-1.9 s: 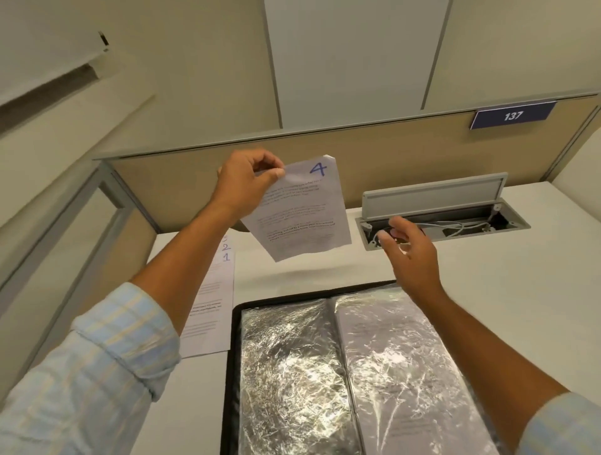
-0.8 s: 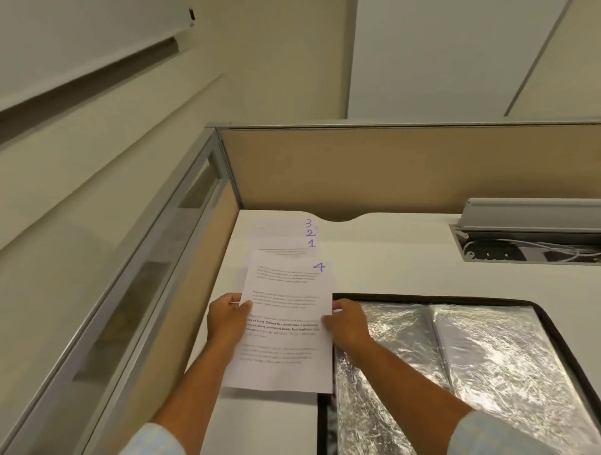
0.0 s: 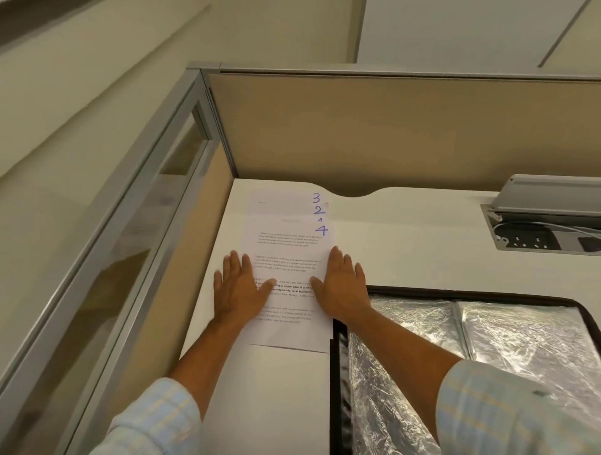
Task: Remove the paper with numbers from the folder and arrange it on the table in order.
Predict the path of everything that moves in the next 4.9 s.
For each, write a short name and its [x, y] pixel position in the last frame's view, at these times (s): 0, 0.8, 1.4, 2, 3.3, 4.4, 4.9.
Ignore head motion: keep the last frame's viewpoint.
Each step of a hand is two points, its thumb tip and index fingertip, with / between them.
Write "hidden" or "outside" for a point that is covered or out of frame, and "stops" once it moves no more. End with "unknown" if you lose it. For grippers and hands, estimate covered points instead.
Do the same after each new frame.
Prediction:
printed sheet numbered 4: [289, 281] [276, 270] [270, 273] stops
clear plastic sleeve: [531, 356] [531, 356] [531, 356] [531, 356] [460, 437] [433, 417] [433, 417]
left hand: [272, 277]/[241, 253] [258, 268]/[230, 247] [346, 311]/[316, 277] outside/[472, 383] [539, 453]/[467, 384] [464, 386]/[450, 346] [533, 364]/[513, 327]
right hand: [314, 277]/[336, 249] [303, 282]/[325, 248] [399, 328]/[426, 295] outside outside/[518, 432] [571, 428]/[558, 381] outside

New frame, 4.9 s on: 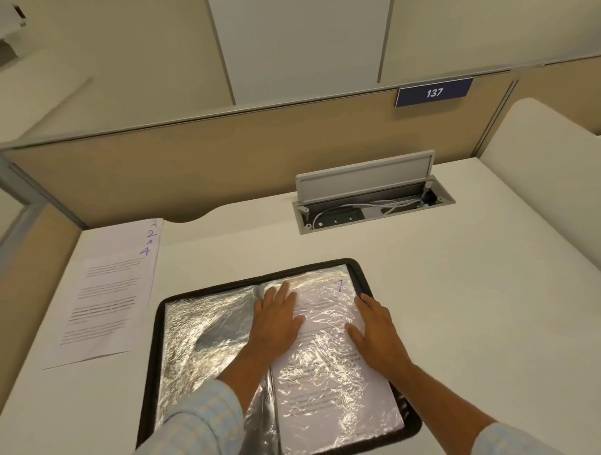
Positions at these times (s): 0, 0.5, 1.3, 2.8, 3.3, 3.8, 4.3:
printed sheet numbered 7: [331, 366] [331, 366] [326, 364] [232, 220] [169, 290] [128, 344] [98, 336]
clear plastic sleeve: [331, 358] [331, 358] [329, 358] [325, 345] stops
left hand: [303, 314]/[295, 290] [291, 315]/[290, 314] [293, 286]/[297, 287] [191, 194]/[193, 194] [109, 235]/[101, 213] [77, 326]/[85, 333] [47, 325]/[49, 323]
right hand: [348, 323]/[356, 297] [344, 315]/[353, 298] [353, 306]/[351, 317] [301, 260]/[319, 229] [216, 264]/[213, 263] [171, 309]/[165, 307] [134, 319]/[136, 319]

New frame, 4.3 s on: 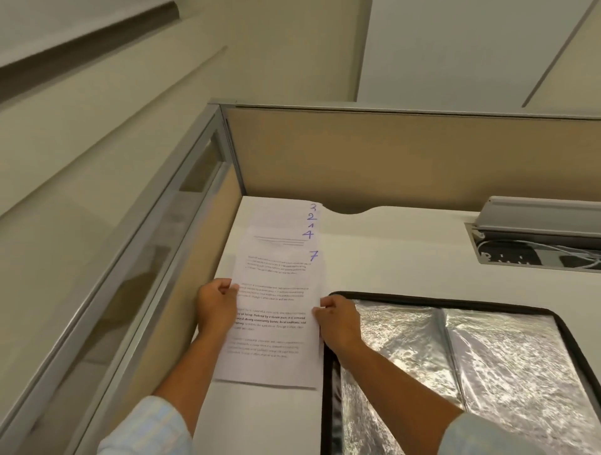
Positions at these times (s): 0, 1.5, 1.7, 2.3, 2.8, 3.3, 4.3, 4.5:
printed sheet numbered 7: [274, 312] [276, 295] stops
clear plastic sleeve: [512, 375] [512, 375] [512, 375] [512, 375] [533, 417] [467, 391] [387, 396] [400, 408]
left hand: [235, 287]/[237, 286] [338, 324]/[321, 299] [385, 358]/[366, 324] outside/[459, 406] outside/[462, 418] [524, 422]/[489, 394] [359, 393]/[344, 349] [406, 396]/[398, 355]
right hand: [316, 308]/[317, 308] [380, 344]/[400, 315] [433, 377]/[456, 352] outside outside/[575, 447] outside/[530, 438] outside/[446, 434] outside/[456, 424]

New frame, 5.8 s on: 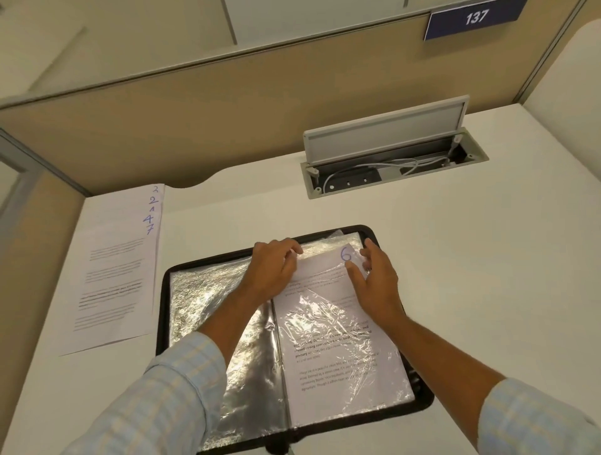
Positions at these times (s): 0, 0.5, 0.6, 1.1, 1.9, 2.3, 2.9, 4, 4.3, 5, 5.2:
printed sheet numbered 6: [340, 333] [336, 336] [337, 331] [313, 270] [232, 169] [193, 252] [166, 298] [105, 302] stops
clear plastic sleeve: [340, 330] [337, 332] [338, 330] [335, 334] [342, 327] [346, 306] stops
left hand: [292, 253]/[300, 253] [299, 264]/[301, 263] [299, 258]/[297, 258] [284, 210]/[285, 210] [191, 105]/[193, 102] [163, 163]/[165, 158] [121, 291]/[134, 294] [65, 300]/[65, 307] [70, 299]/[68, 303] [121, 316]/[101, 301] [154, 317]/[134, 294]
right hand: [350, 263]/[365, 242] [355, 272]/[351, 268] [356, 271]/[352, 267] [354, 276]/[356, 261] [353, 253]/[366, 238] [274, 231]/[289, 206] [210, 293]/[209, 285] [141, 295]/[143, 298] [138, 297]/[144, 298] [167, 313]/[187, 274] [198, 316]/[222, 276]

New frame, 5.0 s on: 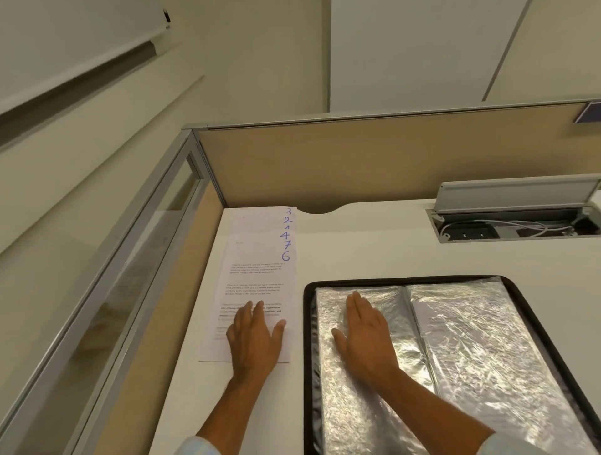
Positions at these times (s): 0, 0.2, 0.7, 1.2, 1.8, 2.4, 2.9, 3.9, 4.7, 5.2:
clear plastic sleeve: [488, 361] [488, 361] [488, 361] [472, 363] [492, 369] [377, 368] [368, 372] [381, 380] stops
left hand: [283, 320]/[260, 302] [322, 326]/[298, 301] [417, 378]/[391, 334] [440, 419]/[412, 365] [447, 405]/[418, 368] [387, 356]/[385, 342] [332, 367]/[319, 354] [455, 324]/[445, 309] [438, 298]/[446, 301] [445, 302]/[445, 300]
right hand: [336, 325]/[354, 292] [370, 334]/[390, 300] [488, 387]/[518, 358] [524, 421]/[550, 398] [502, 395]/[531, 353] [427, 423]/[443, 362] [473, 400]/[472, 369] [516, 338]/[519, 317] [523, 312]/[520, 313] [528, 313]/[524, 309]

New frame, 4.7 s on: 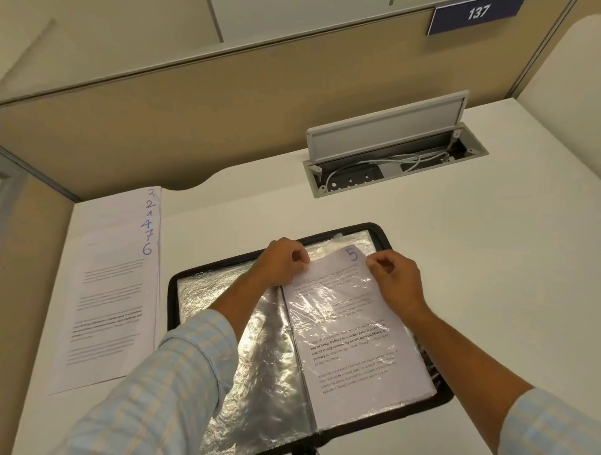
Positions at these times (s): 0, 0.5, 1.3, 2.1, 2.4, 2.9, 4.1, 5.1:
printed sheet numbered 5: [355, 336] [353, 332] [318, 242] [217, 212] [221, 271] [230, 327] [92, 340] [98, 333]
left hand: [299, 263]/[307, 263] [307, 264]/[307, 262] [276, 185]/[279, 184] [153, 152]/[157, 148] [163, 193]/[169, 189] [161, 240]/[150, 228] [51, 330]/[50, 329] [107, 324]/[89, 315]
right hand: [370, 262]/[368, 262] [373, 263]/[371, 258] [371, 279]/[372, 273] [369, 279]/[378, 261] [338, 264]/[347, 242] [279, 297]/[275, 299] [154, 318]/[149, 319] [157, 321]/[165, 304]

